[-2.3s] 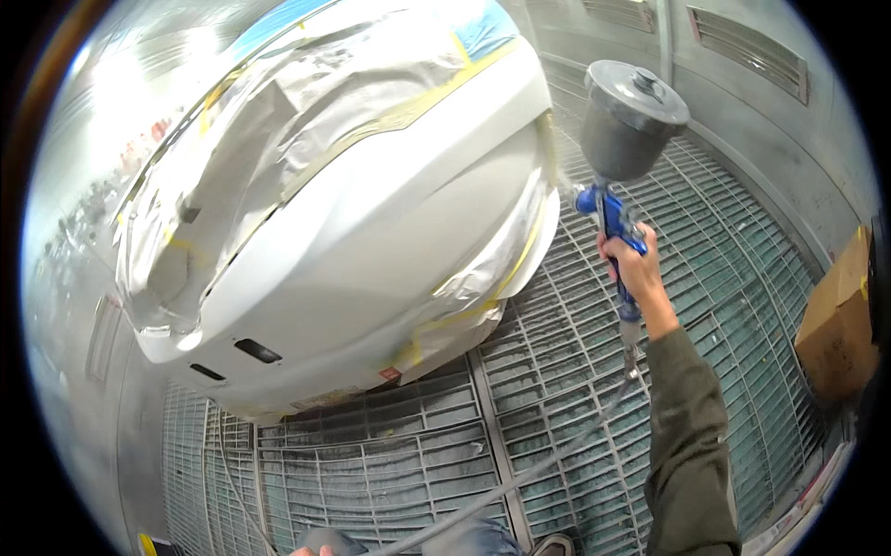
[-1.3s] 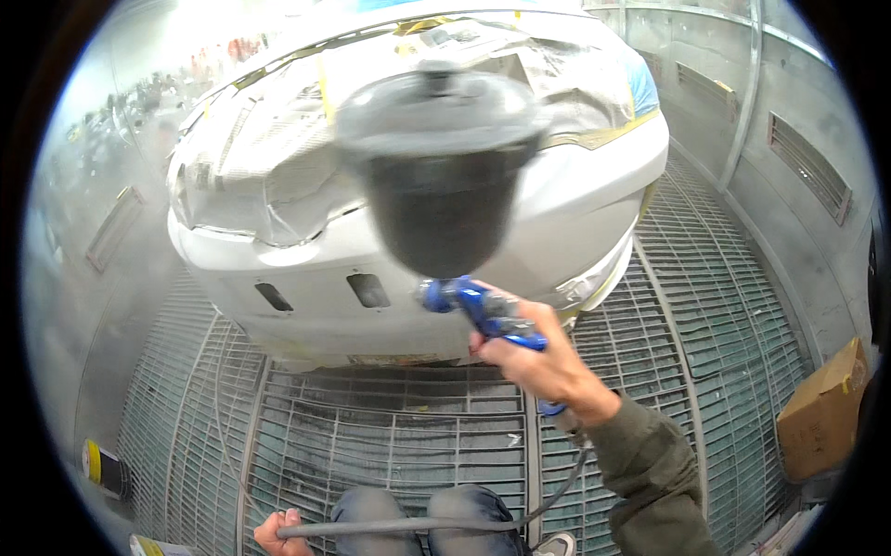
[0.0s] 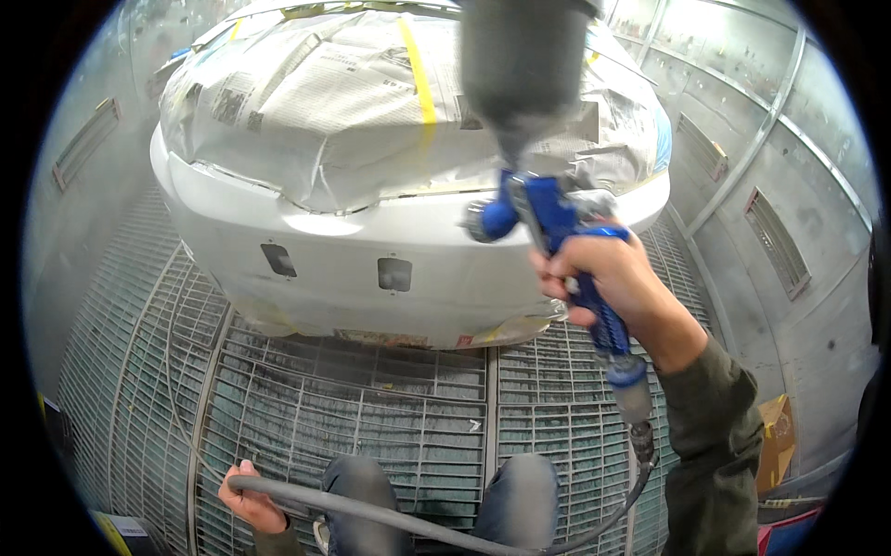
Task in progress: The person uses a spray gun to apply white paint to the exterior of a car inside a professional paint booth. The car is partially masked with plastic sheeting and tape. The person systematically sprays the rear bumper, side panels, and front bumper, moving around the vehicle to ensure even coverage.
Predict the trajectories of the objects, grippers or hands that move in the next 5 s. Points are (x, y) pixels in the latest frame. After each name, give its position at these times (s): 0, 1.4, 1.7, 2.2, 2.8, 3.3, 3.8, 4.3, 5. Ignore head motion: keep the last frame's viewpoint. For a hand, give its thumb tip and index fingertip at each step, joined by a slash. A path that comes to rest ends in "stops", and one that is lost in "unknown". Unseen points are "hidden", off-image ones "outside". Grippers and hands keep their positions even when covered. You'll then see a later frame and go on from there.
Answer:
blue spray gun with grey cup: (536, 195) (731, 202) (705, 286) (708, 344) (542, 392) (602, 376) (680, 362) (586, 372) (599, 340)
grey air hose: (439, 534) (550, 442) (566, 468) (541, 446) (465, 433) (534, 401) (587, 409) (534, 439) (558, 431)
left hand: (233, 460)/(249, 488) (341, 530)/outside (441, 500)/(426, 533) (457, 436)/(444, 462) (439, 432)/(436, 424) (512, 414)/(503, 420) (542, 411)/(532, 418) (542, 432)/(527, 429) (608, 436)/(593, 441)
right hand: (561, 266)/(544, 263) (727, 222)/(719, 216) (696, 310)/(692, 290) (693, 358)/(691, 346) (541, 403)/(538, 394) (594, 387)/(594, 374) (670, 370)/(665, 359) (587, 385)/(580, 373) (600, 350)/(597, 348)

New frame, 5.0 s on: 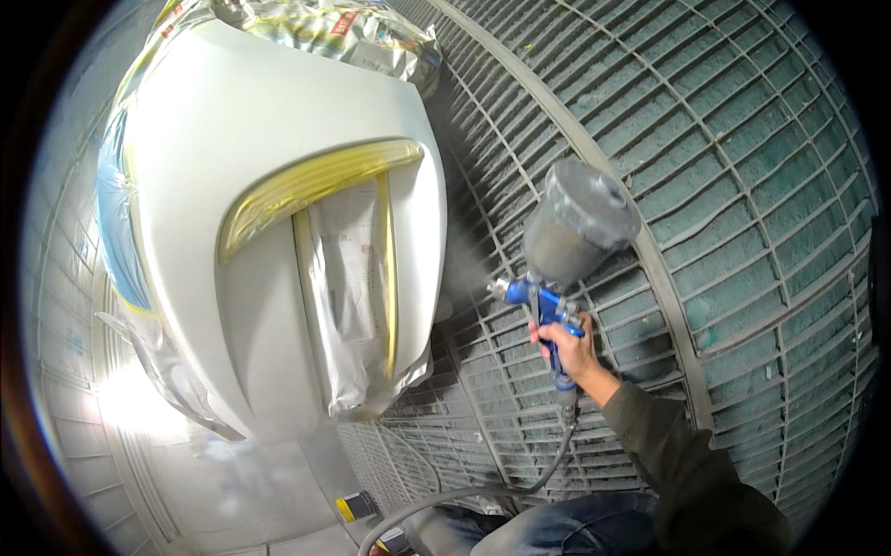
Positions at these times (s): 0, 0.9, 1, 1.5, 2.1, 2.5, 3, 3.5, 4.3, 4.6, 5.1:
blue spray gun with grey cup: (543, 297) (458, 395) (452, 405) (472, 192) (484, 231) (385, 288) (333, 245) (506, 136) (76, 185) hidden (84, 393)
grey air hose: (459, 493) (498, 519) (503, 525) (545, 477) (436, 478) (451, 497) (482, 502) (446, 460) (596, 536) (736, 504) hidden
left hand: (375, 550)/(381, 544) (399, 545)/outside (404, 550)/outside (424, 552)/(419, 544) outside/(393, 554) outside/(392, 552) (386, 555)/(399, 553) (391, 551)/(406, 550) (408, 546)/outside outside outside
right hand: (543, 327)/(535, 328) (490, 421)/(468, 386) (483, 430)/(465, 404) (505, 242)/(504, 239) (485, 287)/(474, 255) (406, 347)/(388, 326) (371, 302)/(348, 294) (506, 178)/(498, 171) (66, 214)/(81, 195) unknown

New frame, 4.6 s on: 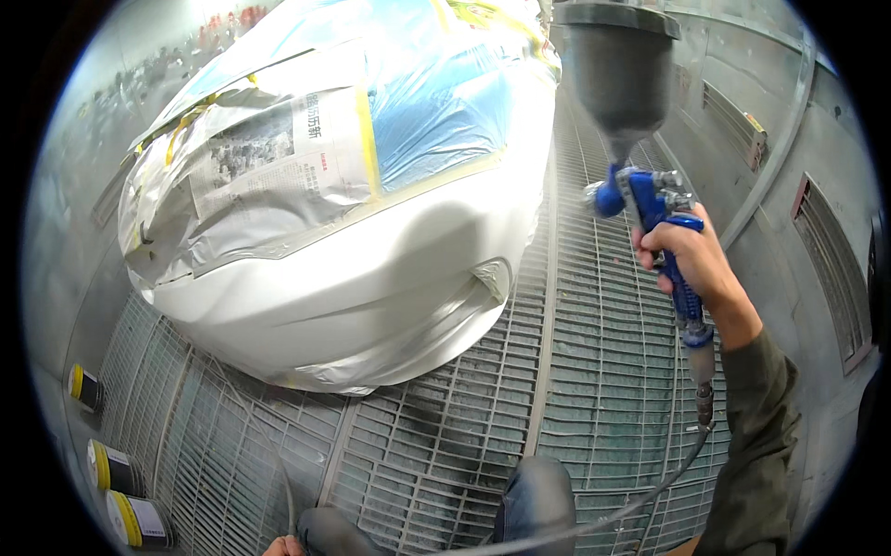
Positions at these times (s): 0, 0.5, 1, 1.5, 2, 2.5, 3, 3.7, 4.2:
blue spray gun with grey cup: (636, 186) (349, 135) (598, 85) (671, 200) (701, 234) (760, 175) (701, 263) (553, 341) (542, 332)
grey air hose: (571, 532) (627, 529) (577, 545) outside outside outside (543, 465) (584, 488) (569, 528)
left hand: (292, 545)/(288, 542) outside outside outside outside (357, 516)/(352, 520) (435, 474)/(433, 486) (538, 524)/(543, 537) outside
right hand: (652, 238)/(644, 237) (383, 176)/(390, 200) (619, 115)/(615, 131) (680, 240)/(662, 201) (714, 274)/(684, 251) (769, 197)/(745, 183) (694, 279)/(684, 272) (562, 358)/(549, 355) (545, 350)/(538, 351)

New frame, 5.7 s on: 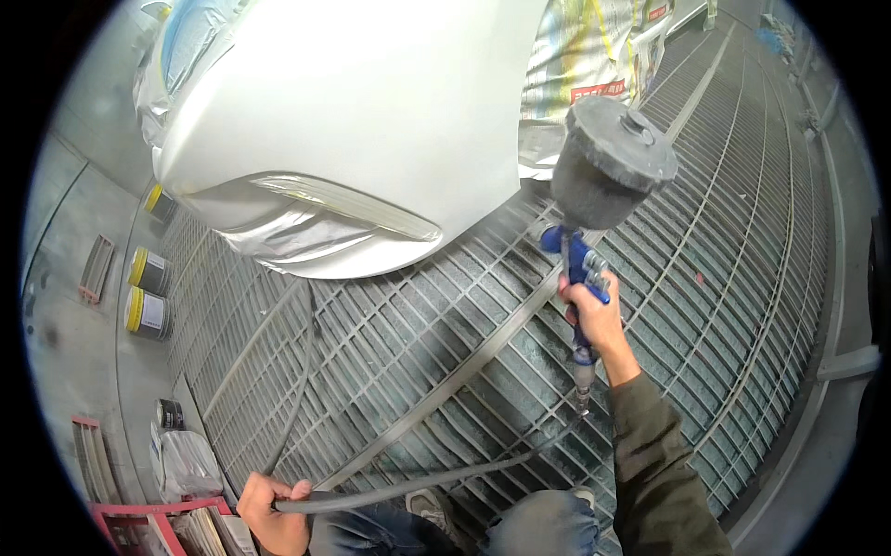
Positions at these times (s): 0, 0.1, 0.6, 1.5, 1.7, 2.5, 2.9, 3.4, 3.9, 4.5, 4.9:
blue spray gun with grey cup: (575, 247) (552, 262) (586, 222) (574, 175) (652, 157) (686, 42) outside hidden hidden hidden hidden
grey air hose: (432, 480) (434, 487) (442, 493) (428, 511) (421, 493) (399, 497) (314, 538) outside (581, 544) (642, 513) (597, 542)
left hand: (303, 484)/(283, 503) (303, 485)/(282, 505) (298, 486)/(282, 508) (282, 489)/(277, 512) (260, 472)/(261, 498) (192, 412)/(203, 449) (185, 445)/(213, 480) (207, 468)/(240, 504) (211, 475)/(245, 511) (230, 456)/(260, 500) (213, 480)/(249, 521)
right hand: (572, 289)/(568, 287) (551, 308)/(547, 304) (584, 275)/(576, 272) (572, 250)/(560, 240) (638, 222)/(630, 215) (692, 113)/(679, 104) (689, 14)/(643, 0) outside unknown

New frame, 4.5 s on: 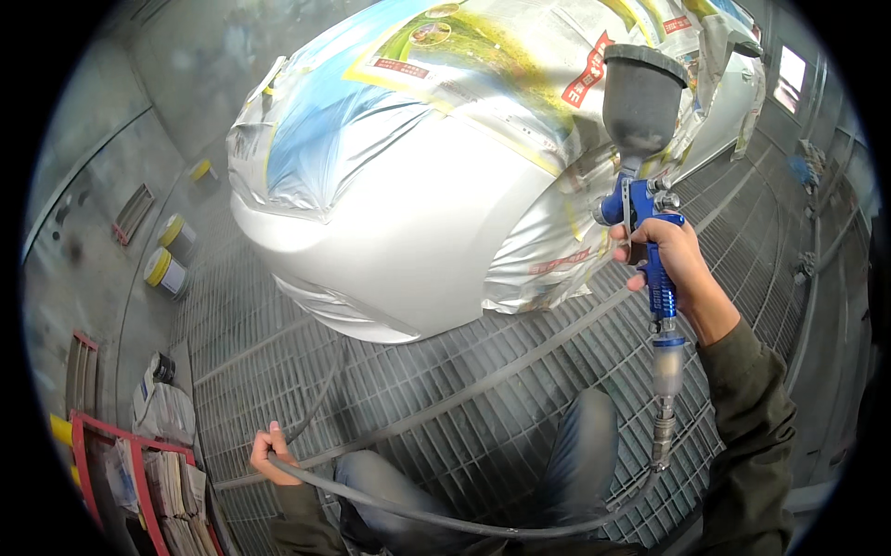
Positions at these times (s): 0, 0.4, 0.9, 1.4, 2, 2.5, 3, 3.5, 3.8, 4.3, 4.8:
blue spray gun with grey cup: (636, 199) (545, 67) (651, 153) (649, 233) (579, 271) (535, 326) (569, 330) (527, 328) (543, 93) (372, 187) (197, 248)
grey air hose: (473, 528) (446, 537) (474, 521) (434, 530) (418, 533) (413, 510) (408, 531) (339, 517) (369, 489) (296, 510) (203, 487)
left hand: (268, 425)/(274, 452) (253, 435)/(263, 461) (279, 431)/(283, 458) (265, 442)/(273, 463) (271, 450)/(277, 468) (274, 461)/(280, 480) (271, 440)/(276, 459) (259, 399)/(254, 421) (244, 397)/(235, 417) (202, 398)/(195, 417) (159, 377)/(158, 392)
right hand: (635, 228)/(622, 225) (557, 103)/(531, 111) (653, 185)/(644, 189) (646, 254)/(624, 239) (574, 298)/(564, 294) (529, 347)/(524, 346) (558, 355)/(542, 341) (508, 356)/(503, 347) (523, 142)/(528, 137) (330, 247)/(379, 193) (171, 277)/(208, 244)

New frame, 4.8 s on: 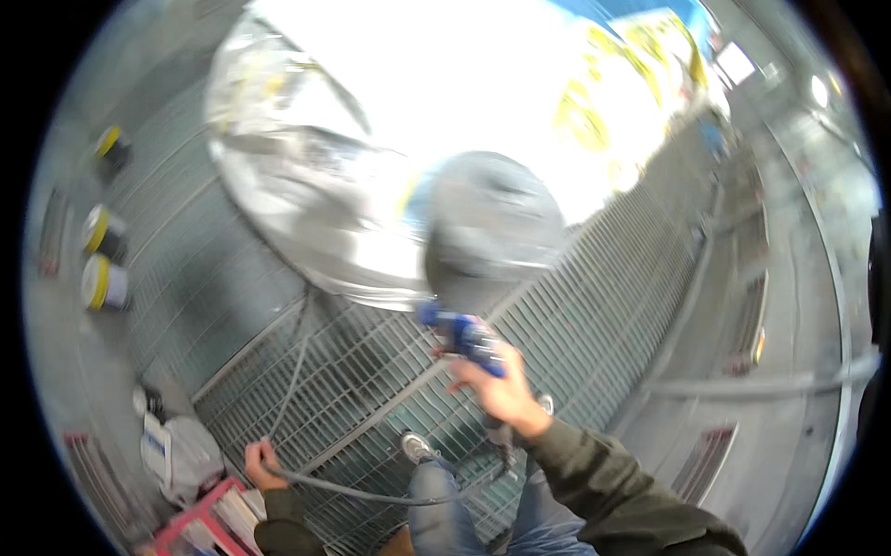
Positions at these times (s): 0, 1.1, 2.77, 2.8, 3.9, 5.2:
blue spray gun with grey cup: (462, 328) (256, 96) (168, 25) (169, 25) outside outside
grey air hose: (390, 499) (253, 486) (86, 185) (88, 177) (170, 41) outside
left hand: (262, 438)/(266, 453) (142, 446)/(149, 447) (58, 166)/(58, 172) (61, 163)/(61, 170) (175, 23)/(175, 23) outside
right hand: (458, 364)/(456, 318) (223, 144)/(240, 121) (156, 38)/(167, 31) (157, 37)/(168, 29) outside outside

